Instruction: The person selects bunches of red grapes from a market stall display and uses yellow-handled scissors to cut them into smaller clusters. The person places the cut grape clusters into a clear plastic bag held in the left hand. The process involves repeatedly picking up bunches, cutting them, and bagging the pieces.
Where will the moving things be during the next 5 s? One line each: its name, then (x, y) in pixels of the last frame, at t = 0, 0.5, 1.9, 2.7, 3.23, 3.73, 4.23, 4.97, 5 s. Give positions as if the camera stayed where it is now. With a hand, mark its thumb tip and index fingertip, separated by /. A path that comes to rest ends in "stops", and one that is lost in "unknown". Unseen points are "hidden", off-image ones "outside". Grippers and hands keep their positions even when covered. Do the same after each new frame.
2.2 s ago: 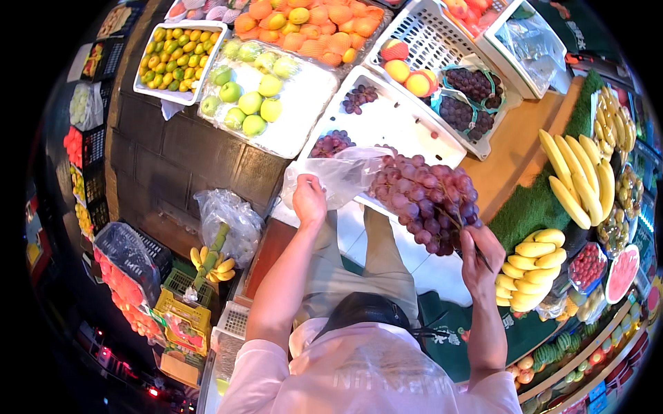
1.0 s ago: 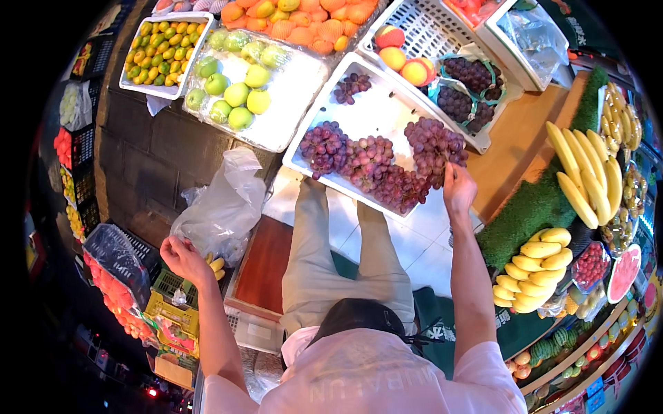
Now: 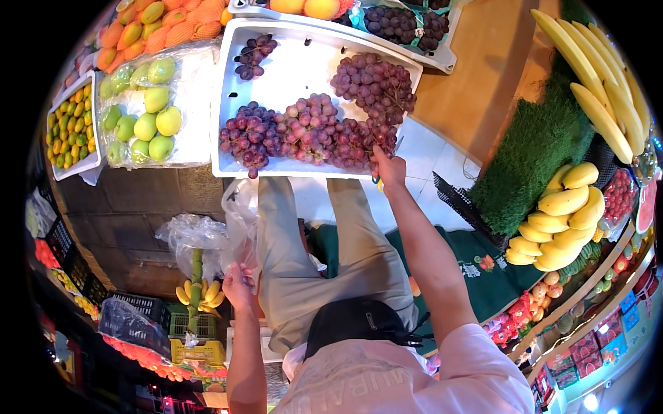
clear plastic bag: (241, 223) (253, 220) (257, 214) (252, 213) (220, 213) (219, 207) (217, 206) (226, 206) (227, 206)
yellow-handled scissors: (378, 180) (367, 193) (406, 139) (422, 70) (331, 108) (331, 113) hidden hidden hidden
left hand: (233, 263)/(242, 267) (247, 258)/(255, 263) (248, 249)/(260, 252) (248, 247)/(260, 250) (235, 173)/(242, 176) (239, 160)/(244, 164) (246, 167)/(249, 167) (228, 204)/(238, 203) (228, 208)/(238, 206)
right hand: (375, 149)/(372, 161) (366, 174)/(360, 179) (388, 142)/(395, 143) (401, 69)/(409, 75) (313, 120)/(327, 118) (316, 121)/(326, 120) (285, 152)/(288, 148) (252, 158)/(248, 152) (253, 157)/(248, 151)

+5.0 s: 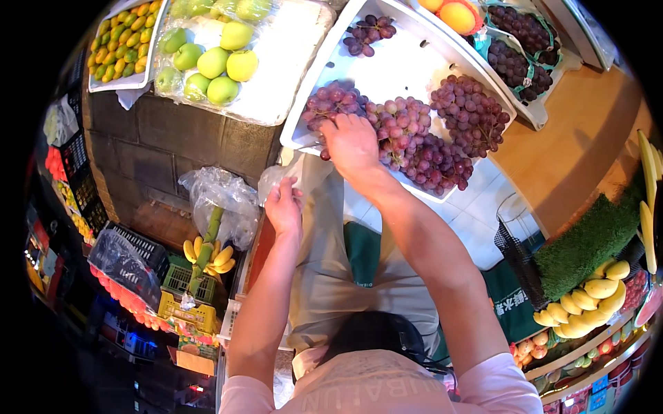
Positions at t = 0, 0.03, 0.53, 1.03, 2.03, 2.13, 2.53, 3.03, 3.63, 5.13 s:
clear plastic bag: (282, 178) (283, 178) (276, 215) outside hidden hidden hidden hidden hidden hidden
purple-red grape bunch: (334, 108) (333, 107) (414, 193) hidden hidden hidden hidden hidden hidden hidden
left hand: (285, 177)/(296, 179) (283, 181)/(294, 183) (247, 246)/(258, 241) outside unknown
right hand: (334, 138)/(331, 131) (336, 138)/(333, 130) (463, 244)/(472, 239) unknown

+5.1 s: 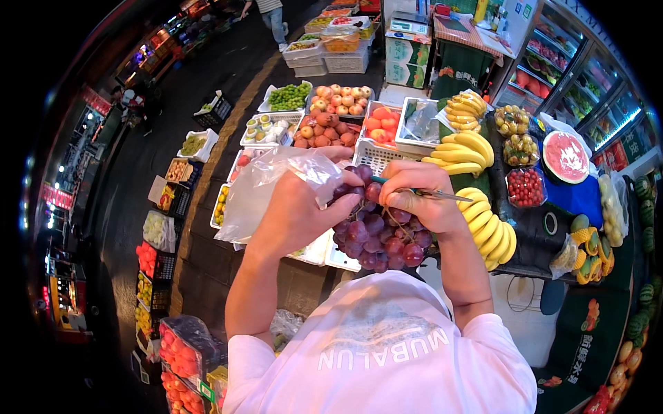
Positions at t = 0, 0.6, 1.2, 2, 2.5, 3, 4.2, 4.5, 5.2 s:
clear plastic bag: (267, 188) (274, 199) (359, 207) (518, 214) (499, 227) (524, 233) (505, 244) stops
yellow-handled scissors: (427, 193) (428, 187) (443, 198) (563, 255) (592, 267) (560, 260) (559, 252) (557, 249) (556, 239)
purple-red grape bunch: (379, 223) (379, 210) (435, 197) (553, 239) (568, 260) (549, 251) (539, 252) stops
left hand: (350, 202)/(355, 184) (337, 181)/(335, 173) (415, 206)/(416, 200) (494, 210)/(496, 213) (519, 240)/(514, 223) (520, 245)/(516, 242) (536, 254)/(525, 241) stops
right hand: (386, 203)/(385, 201) (385, 188)/(386, 185) (440, 187)/(447, 187) (557, 240)/(562, 239) (581, 262)/(582, 260) (551, 255)/(554, 252) (567, 255)/(561, 247) (566, 252)/(560, 245) (562, 236)/(558, 233)

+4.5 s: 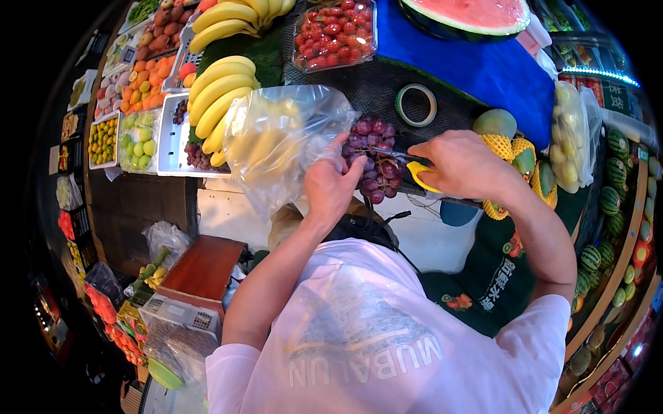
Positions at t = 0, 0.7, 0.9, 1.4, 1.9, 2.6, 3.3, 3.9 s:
yellow-handled scissors: (408, 161) (404, 140) (413, 131) (411, 150) (410, 149) (412, 150) (412, 152) (399, 146)
left hand: (363, 161)/(345, 136) (370, 163)/(353, 137) (368, 163)/(348, 138) (368, 161)/(348, 139) (369, 160)/(349, 140) (369, 158)/(350, 139) (368, 159)/(349, 139) (346, 146)/(344, 145)
right hand: (428, 175)/(419, 155) (419, 138)/(415, 130) (433, 135)/(421, 123) (444, 159)/(440, 149) (441, 158)/(433, 147) (443, 160)/(436, 147) (440, 159)/(435, 153) (433, 161)/(410, 137)

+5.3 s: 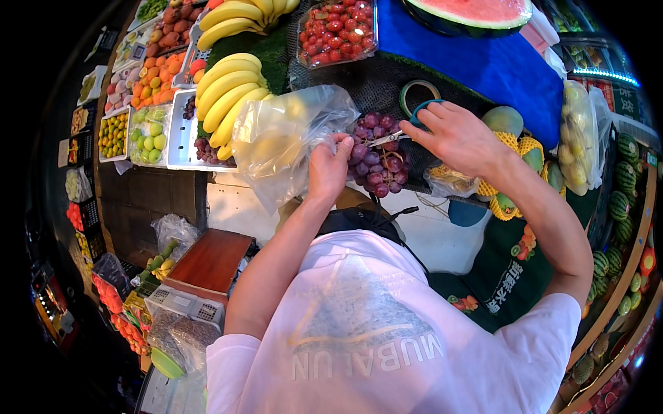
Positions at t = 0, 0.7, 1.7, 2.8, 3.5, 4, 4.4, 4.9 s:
yellow-handled scissors: (403, 132) (401, 130) (422, 140) (424, 131) (409, 141) (431, 130) (392, 145) (466, 110)
small red grape cluster: hidden hidden hidden hidden hidden (358, 113) (324, 132) (266, 153)
left hand: (349, 139)/(350, 141) (350, 140)/(350, 141) (348, 140)/(347, 134) (369, 120)/(365, 117) (372, 142)/(369, 136) (346, 120)/(348, 121) (309, 118)/(332, 107) (244, 142)/(263, 127)
right hand: (433, 142)/(410, 123) (432, 139)/(408, 121) (451, 163)/(433, 131) (448, 150)/(442, 132) (439, 155)/(427, 134) (455, 145)/(436, 118) (424, 163)/(403, 128) (471, 138)/(463, 98)

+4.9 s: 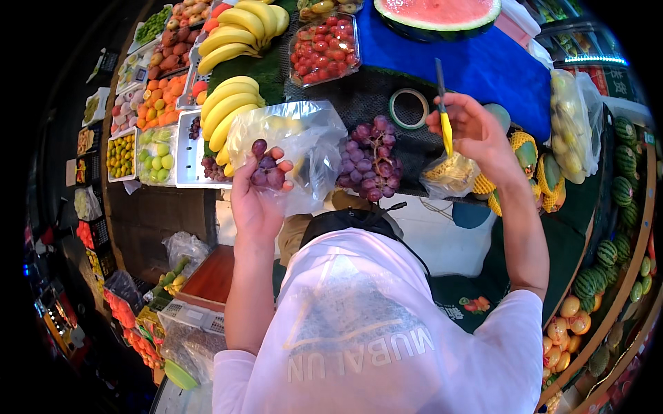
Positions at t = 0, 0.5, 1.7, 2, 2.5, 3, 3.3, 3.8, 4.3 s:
clear plastic bag: (295, 150) (267, 150) (151, 170) (149, 169) (143, 157) (129, 205) (167, 233) (186, 227) (167, 250)
yellow-handled scissors: (443, 112) (343, 194) outside outside outside hidden (494, 98) (401, 185) (383, 169)
small red grape cluster: (266, 168) (286, 167) hidden hidden hidden hidden hidden (136, 255) (141, 288)
left hand: (246, 159)/(262, 145) (286, 174)/(289, 172) (103, 199)/(109, 188) (115, 190)/(121, 183) (117, 189)/(124, 182) (98, 250)/(101, 237) (116, 260)/(120, 254) (112, 244)/(121, 239) (123, 284)/(130, 278)
right hand: (450, 137)/(439, 101) (330, 157)/(299, 160) unknown

